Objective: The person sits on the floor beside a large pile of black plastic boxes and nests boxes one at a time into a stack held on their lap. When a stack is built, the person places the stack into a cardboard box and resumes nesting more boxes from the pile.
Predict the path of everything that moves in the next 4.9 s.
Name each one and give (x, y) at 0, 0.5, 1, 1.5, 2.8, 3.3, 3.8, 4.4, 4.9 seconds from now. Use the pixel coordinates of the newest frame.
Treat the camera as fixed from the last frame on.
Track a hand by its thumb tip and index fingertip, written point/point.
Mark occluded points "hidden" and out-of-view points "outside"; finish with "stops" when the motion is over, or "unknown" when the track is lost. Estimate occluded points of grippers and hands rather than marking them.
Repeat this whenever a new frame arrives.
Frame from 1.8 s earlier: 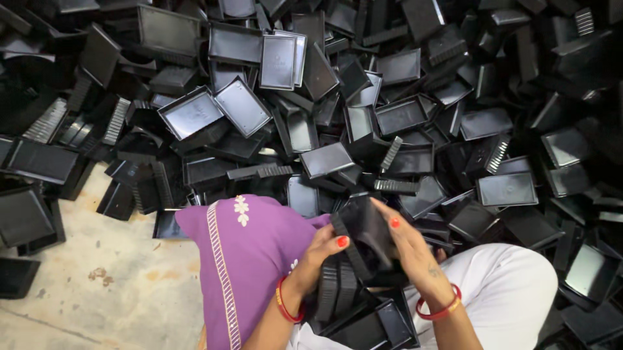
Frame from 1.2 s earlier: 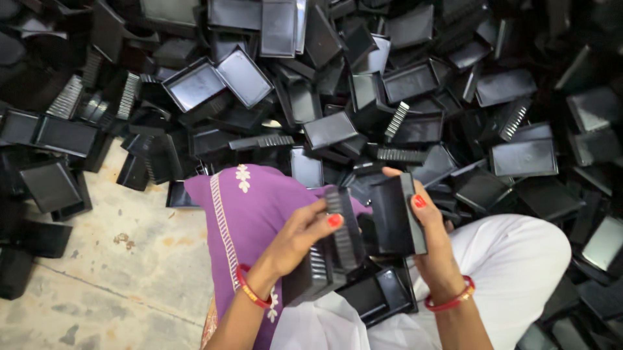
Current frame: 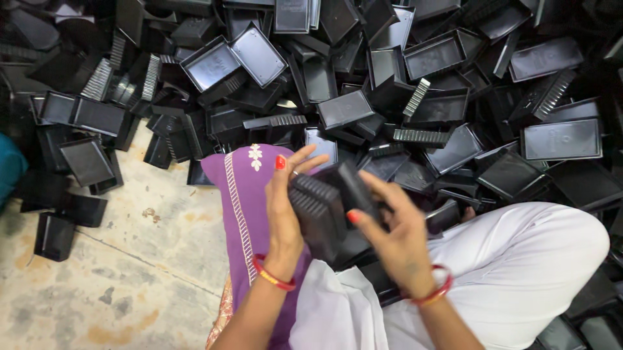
stack of black plastic boxes: (321, 214) (336, 205) (357, 196) hidden hidden hidden hidden hidden hidden
stack of black plastic boxes: hidden hidden hidden hidden (336, 130) (326, 131) (330, 139) (386, 167) (298, 162)
black plastic box half: hidden hidden hidden hidden (352, 126) (387, 131) (340, 137) hidden hidden
left hand: (285, 161)/(315, 149) (297, 179)/(311, 151) (274, 171)/(302, 153) (313, 205)/(334, 191) (336, 130)/(327, 110) (309, 124)/(322, 110) (321, 132)/(329, 113) (382, 172)/(378, 141) (271, 142)/(298, 128)
right hand: (353, 215)/(364, 171) (335, 243)/(353, 178) (347, 227)/(344, 193) outside (334, 145)/(350, 108) (382, 111)/(398, 82) (335, 129)/(342, 100) (429, 131)/(415, 147) (317, 142)/(328, 116)

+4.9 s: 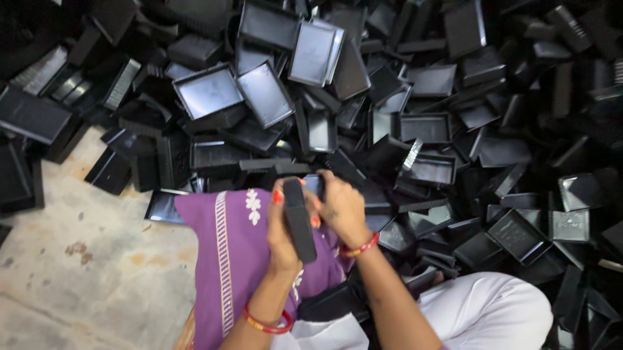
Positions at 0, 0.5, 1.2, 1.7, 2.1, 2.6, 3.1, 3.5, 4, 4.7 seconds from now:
stack of black plastic boxes: (299, 220) (293, 236) (307, 256) (314, 267) (328, 274) (326, 274) (334, 280) (327, 250) (332, 243) (339, 269)
ribbed black plastic box half: (313, 187) (322, 222) (324, 216) (325, 211) (358, 213) (349, 209) (369, 223) hidden hidden hidden
black plastic box half: hidden hidden (373, 155) (384, 227) (400, 230) (386, 240) (379, 226) (371, 215) hidden hidden
left hand: (274, 195)/(302, 183) (279, 194)/(304, 183) (327, 198)/(325, 179) (333, 226)/(336, 224) (351, 219)/(360, 225) (348, 221)/(352, 201) (365, 239)/(360, 203) (319, 197)/(338, 192) (315, 196)/(326, 212) (345, 210)/(347, 200)
right hand: (308, 192)/(321, 168) (308, 238)/(309, 212) (362, 171)/(387, 136) (354, 225)/(375, 206) (421, 218)/(411, 191) (399, 219)/(386, 195) (386, 210)/(385, 186) (362, 218)/(378, 197) (329, 263)/(348, 223) (378, 179)/(370, 177)

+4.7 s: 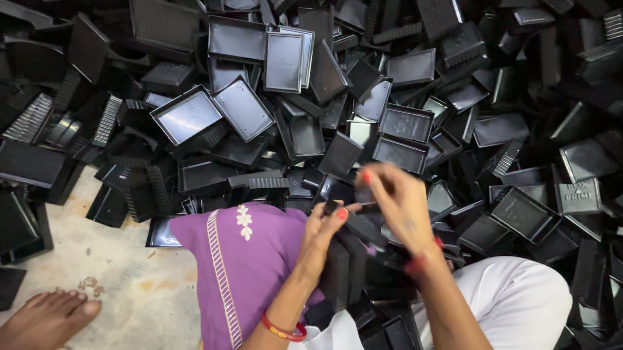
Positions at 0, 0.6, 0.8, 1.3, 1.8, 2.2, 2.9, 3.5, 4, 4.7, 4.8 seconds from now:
stack of black plastic boxes: (343, 272) (339, 275) (355, 268) (334, 254) (325, 273) (339, 236) (356, 224) hidden hidden hidden hidden
ribbed black plastic box half: (358, 224) (362, 246) (378, 245) (365, 233) (363, 239) hidden hidden hidden hidden hidden hidden
black plastic box half: hidden (389, 212) (387, 236) (379, 218) (371, 238) hidden hidden hidden hidden hidden hidden
left hand: (340, 212)/(343, 201) (343, 220)/(351, 214) (374, 228)/(372, 207) (359, 209)/(355, 200) (355, 216)/(354, 209) (322, 183)/(336, 179) (350, 267)/(321, 213) outside (362, 194)/(326, 159) (283, 224)/(290, 191) (265, 215)/(297, 187)
right hand: (369, 176)/(361, 175) (414, 190)/(404, 185) (391, 205)/(368, 191) (385, 198)/(367, 178) (367, 221)/(356, 192) (353, 227)/(367, 196) (345, 240)/(345, 200) (469, 211)/(442, 175) (426, 193)/(418, 171) (343, 154)/(367, 101) (354, 138)/(360, 96)

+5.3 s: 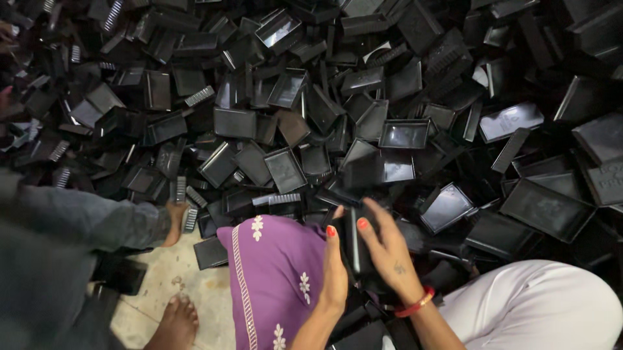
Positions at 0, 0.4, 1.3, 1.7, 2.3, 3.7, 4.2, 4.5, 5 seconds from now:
stack of black plastic boxes: (347, 243) (327, 244) (368, 264) (320, 259) (348, 258) (340, 282) (340, 255) (341, 249) (344, 254)
black plastic box half: (364, 241) (368, 239) (374, 260) hidden hidden hidden hidden hidden hidden
ribbed black plastic box half: hidden hidden hidden hidden hidden (319, 178) (319, 178) (319, 178) (333, 180)
left hand: (331, 229)/(342, 212) (310, 224)/(329, 211) (370, 272)/(363, 249) (314, 215)/(329, 215) (337, 213)/(346, 206) (361, 241)/(377, 234) (324, 213)/(350, 209) (321, 213)/(342, 218) (319, 207)/(330, 198)
right hand: (357, 222)/(365, 198) (372, 218)/(359, 198) (377, 215)/(375, 231) (356, 194)/(362, 190) (246, 165)/(248, 148) (378, 212)/(371, 200) (363, 230)/(375, 207) (330, 276)/(346, 234) (344, 167)/(342, 155)

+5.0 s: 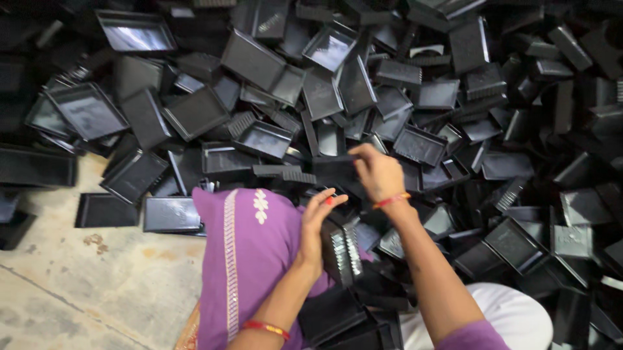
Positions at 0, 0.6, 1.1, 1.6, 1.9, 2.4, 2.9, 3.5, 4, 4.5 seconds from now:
stack of black plastic boxes: (342, 253) (348, 250) (346, 278) (343, 277) (346, 280) (364, 237) (277, 327) hidden hidden hidden
ribbed black plastic box half: (337, 170) (338, 204) (375, 239) (371, 247) (374, 248) hidden hidden hidden hidden hidden
stack of black plastic boxes: hidden hidden hidden hidden hidden hidden hidden hidden (332, 201) (308, 206)
left hand: (329, 199)/(334, 190) (346, 211)/(337, 189) (369, 238)/(372, 206) (367, 246)/(375, 226) (370, 244)/(378, 226) (345, 212)/(355, 196) outside/(258, 262) outside (336, 201)/(319, 162) (296, 180)/(308, 167)
right hand: (357, 161)/(357, 148) (338, 143)/(349, 148) (400, 237)/(390, 234) (399, 224)/(383, 209) (383, 227)/(372, 207) (343, 268)/(368, 216) (342, 304)/(334, 231) (357, 238)/(362, 209) (343, 192)/(329, 167) (283, 104)/(318, 45)

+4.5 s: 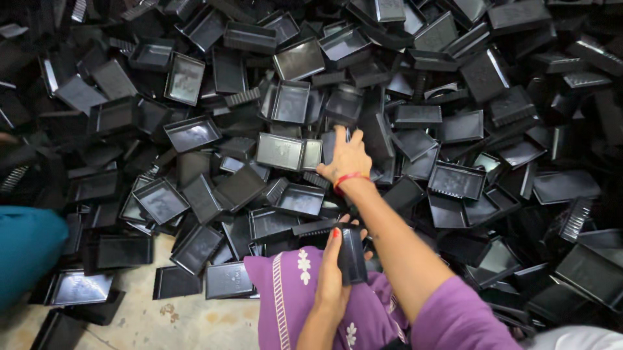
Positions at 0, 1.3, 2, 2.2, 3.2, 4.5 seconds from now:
stack of black plastic boxes: (351, 255) (377, 243) (381, 298) (388, 307) (380, 320) (379, 284)
black plastic box half: hidden hidden (451, 221) (554, 260) (441, 274) hidden
left hand: (335, 231)/(345, 216) (368, 245)/(357, 229) (370, 245)/(368, 229) (402, 264)/(369, 227) (394, 268)/(388, 261) (347, 240)/(358, 247)
right hand: (313, 165)/(335, 110) (385, 185)/(365, 200) (452, 235)/(449, 211) (582, 260)/(520, 227) (459, 263)/(428, 248) (385, 306)/(392, 266)

